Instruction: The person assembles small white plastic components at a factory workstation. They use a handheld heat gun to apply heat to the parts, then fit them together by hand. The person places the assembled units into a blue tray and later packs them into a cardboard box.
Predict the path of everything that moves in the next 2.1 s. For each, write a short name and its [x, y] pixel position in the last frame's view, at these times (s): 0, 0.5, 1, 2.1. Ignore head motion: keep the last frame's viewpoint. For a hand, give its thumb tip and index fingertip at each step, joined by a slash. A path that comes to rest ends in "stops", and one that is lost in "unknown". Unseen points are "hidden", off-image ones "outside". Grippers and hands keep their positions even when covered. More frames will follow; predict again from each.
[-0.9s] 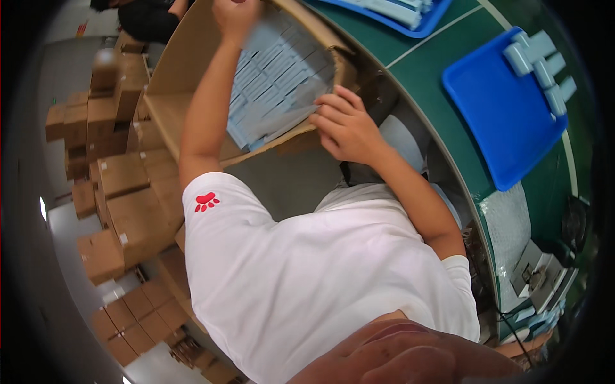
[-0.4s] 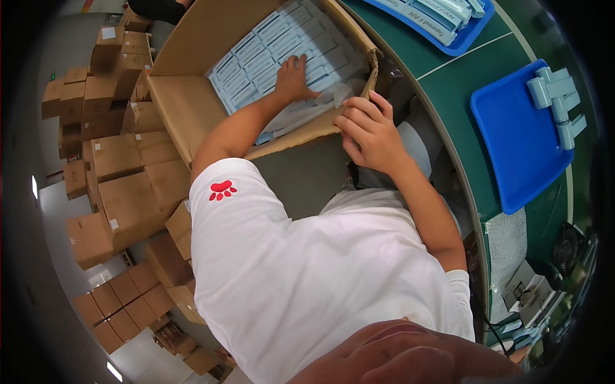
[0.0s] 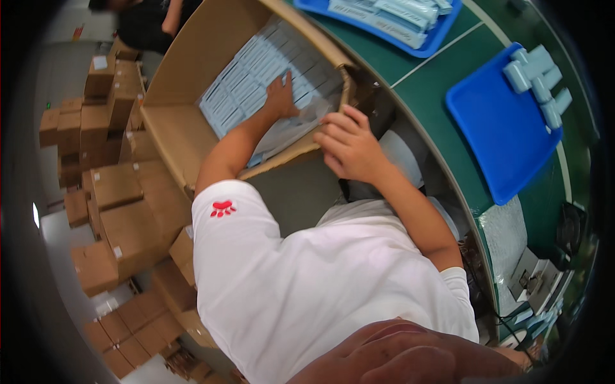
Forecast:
bunch of small light blue cartons: [299, 90] [284, 85] [234, 1] outside
left hand: [301, 112]/[286, 73] [291, 101]/[273, 62] [257, 19]/outside [389, 4]/outside

